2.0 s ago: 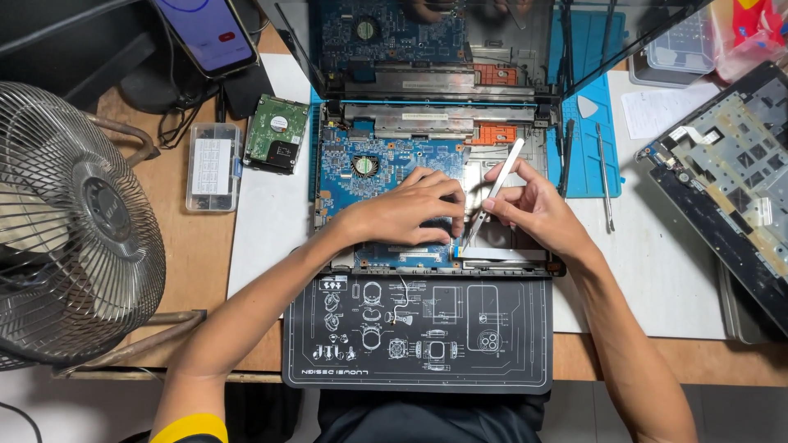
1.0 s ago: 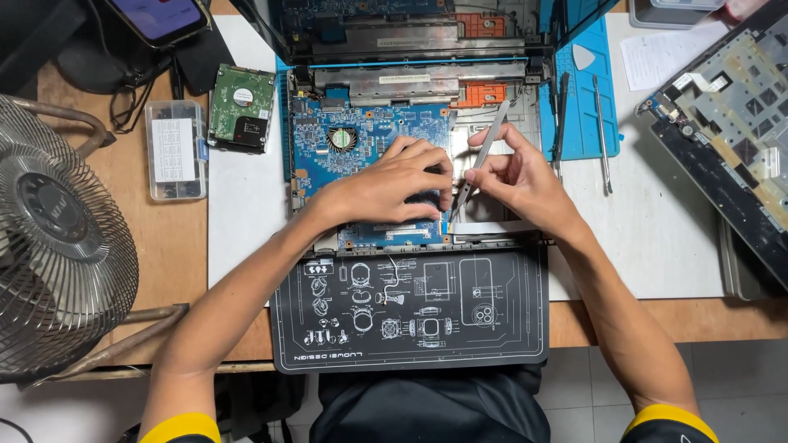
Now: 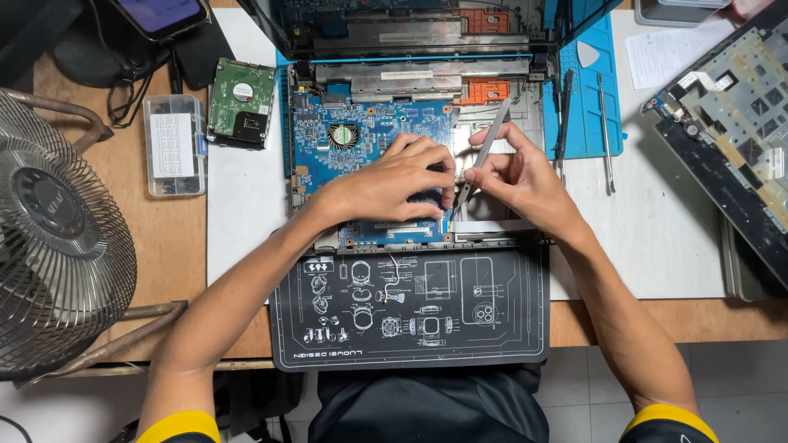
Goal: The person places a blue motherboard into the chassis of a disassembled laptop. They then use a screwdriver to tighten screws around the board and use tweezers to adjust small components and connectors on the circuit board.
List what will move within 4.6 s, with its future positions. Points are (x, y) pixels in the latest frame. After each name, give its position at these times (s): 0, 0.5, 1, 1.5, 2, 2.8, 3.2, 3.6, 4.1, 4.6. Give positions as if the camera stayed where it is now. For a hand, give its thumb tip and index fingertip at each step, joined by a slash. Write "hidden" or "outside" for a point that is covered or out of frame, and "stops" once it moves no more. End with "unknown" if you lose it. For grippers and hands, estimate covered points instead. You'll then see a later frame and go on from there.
silver tweezers: (483, 155) (482, 155) (481, 155) (481, 156) (481, 154) (608, 105) (594, 97) (583, 106) (581, 110) (579, 113)
left hand: (443, 218)/(441, 209) (435, 221)/(439, 225) (437, 220)/(438, 210) (446, 225)/(443, 206) stops
right hand: (466, 179)/(470, 140) (467, 178)/(469, 137) (468, 178)/(469, 140) (466, 179)/(469, 144) (465, 178)/(467, 140) (616, 124)/(594, 84) (595, 114)/(603, 103) (583, 122)/(596, 97) (577, 115)/(587, 92) (551, 118)/(563, 99)

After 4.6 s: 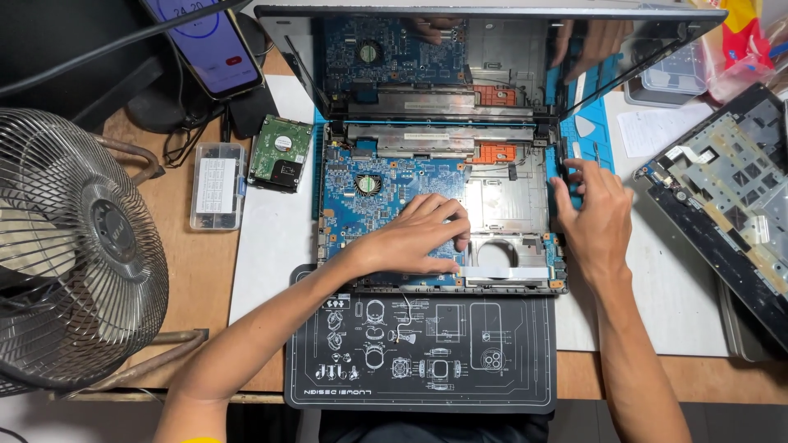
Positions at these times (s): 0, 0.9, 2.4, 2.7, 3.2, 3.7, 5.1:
black screwdriver with blue cap: (560, 180) (560, 180) (560, 180) (560, 180) (567, 202) (583, 202) (584, 221)
left hand: (455, 270)/(453, 249) (453, 271)/(451, 249) (455, 269)/(451, 249) (453, 271)/(452, 250) (454, 271)/(453, 248) (455, 271)/(452, 249) (463, 244)/(459, 237)
right hand: (555, 180)/(566, 164) (573, 170)/(572, 162) (554, 185)/(558, 174) (546, 188)/(562, 173) (560, 218)/(555, 205) (584, 194)/(581, 191) (559, 198)/(558, 197)

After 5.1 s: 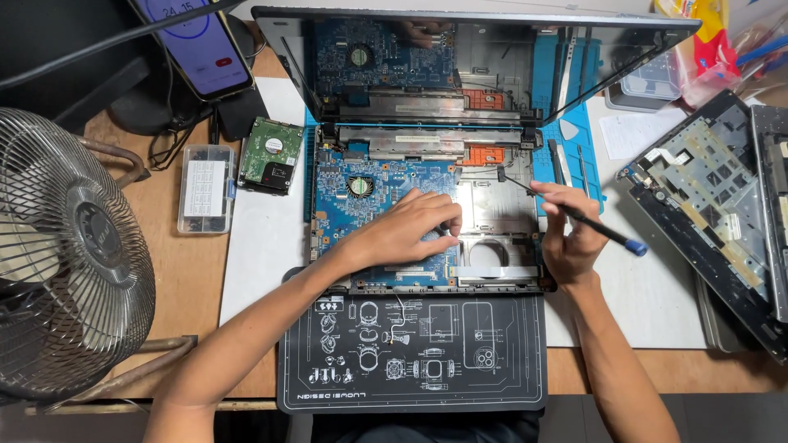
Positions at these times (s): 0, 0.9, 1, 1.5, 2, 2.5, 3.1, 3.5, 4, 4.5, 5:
black screwdriver with blue cap: (579, 215) (507, 253) (507, 251) (507, 256) (503, 259) (502, 257) (502, 261) (511, 258) (506, 260) (503, 258) (499, 258)
left hand: (454, 244)/(451, 237) (453, 201)/(462, 205) (452, 201)/(461, 204) (456, 214)/(466, 215) (451, 214)/(457, 221) (452, 211)/(448, 217) (456, 216)/(449, 222) (455, 211)/(457, 212) (456, 210)/(460, 209) (456, 213)/(459, 213) (451, 214)/(452, 217)
right hand: (547, 198)/(546, 197) (494, 234)/(476, 240) (494, 234)/(476, 239) (491, 235)/(475, 241) (488, 244)/(475, 244) (487, 244)/(476, 241) (483, 246)/(474, 244) (494, 243)/(481, 243) (491, 243)/(477, 243) (488, 244)/(475, 244) (485, 246)/(472, 243)

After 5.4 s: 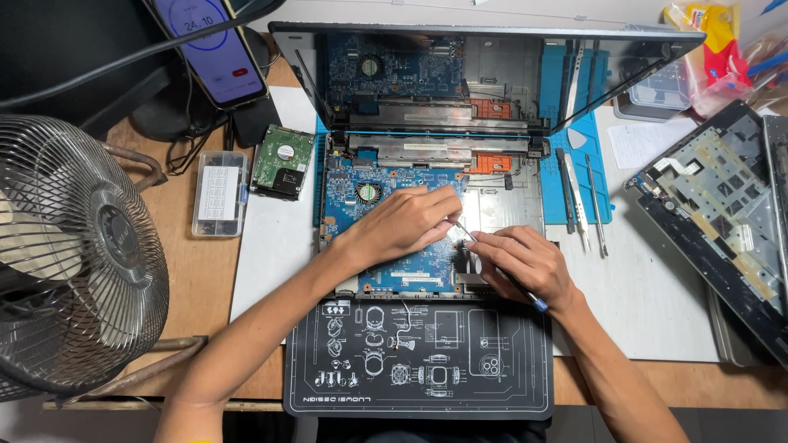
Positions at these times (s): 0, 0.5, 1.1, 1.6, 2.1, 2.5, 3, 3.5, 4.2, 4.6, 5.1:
black screwdriver with blue cap: (499, 263) (500, 263) (504, 265) (505, 252) (500, 255) (497, 253) (495, 249) (498, 252) (499, 251) (508, 238) (501, 238)
left hand: (449, 215)/(451, 222) (451, 220)/(452, 219) (454, 223)/(456, 219) (442, 203)/(443, 194) (444, 190)/(445, 190) (440, 188)/(445, 192) (437, 192)/(441, 193) (428, 187)/(437, 192) (435, 190)/(437, 194) (429, 189)/(432, 193) (424, 189)/(428, 195)
right hand: (488, 252)/(471, 249) (488, 251)/(472, 250) (491, 250)/(476, 249) (499, 246)/(484, 245) (495, 251)/(482, 250) (494, 250)/(481, 249) (490, 249)/(480, 246) (489, 248)/(488, 248) (489, 248)/(488, 246) (498, 239)/(504, 233) (499, 239)/(500, 234)

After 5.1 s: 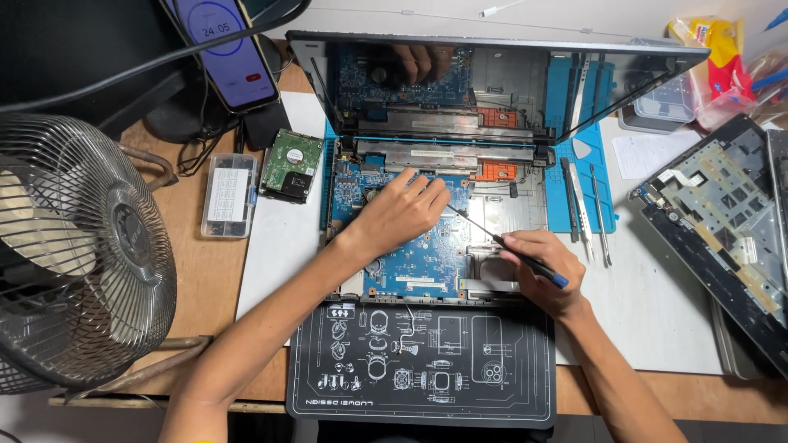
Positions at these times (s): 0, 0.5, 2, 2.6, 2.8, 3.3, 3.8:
black screwdriver with blue cap: (506, 245) (513, 233) (326, 125) (341, 112) stops
left hand: (431, 195)/(434, 201) (448, 201)/(439, 187) (322, 160)/(329, 162) (344, 164)/(346, 156) stops
right hand: (504, 246)/(505, 241) (515, 240)/(529, 246) (339, 97)/(349, 53) (346, 110)/(361, 68) (348, 112)/(361, 71) (347, 115)/(350, 75) (345, 115)/(347, 76)

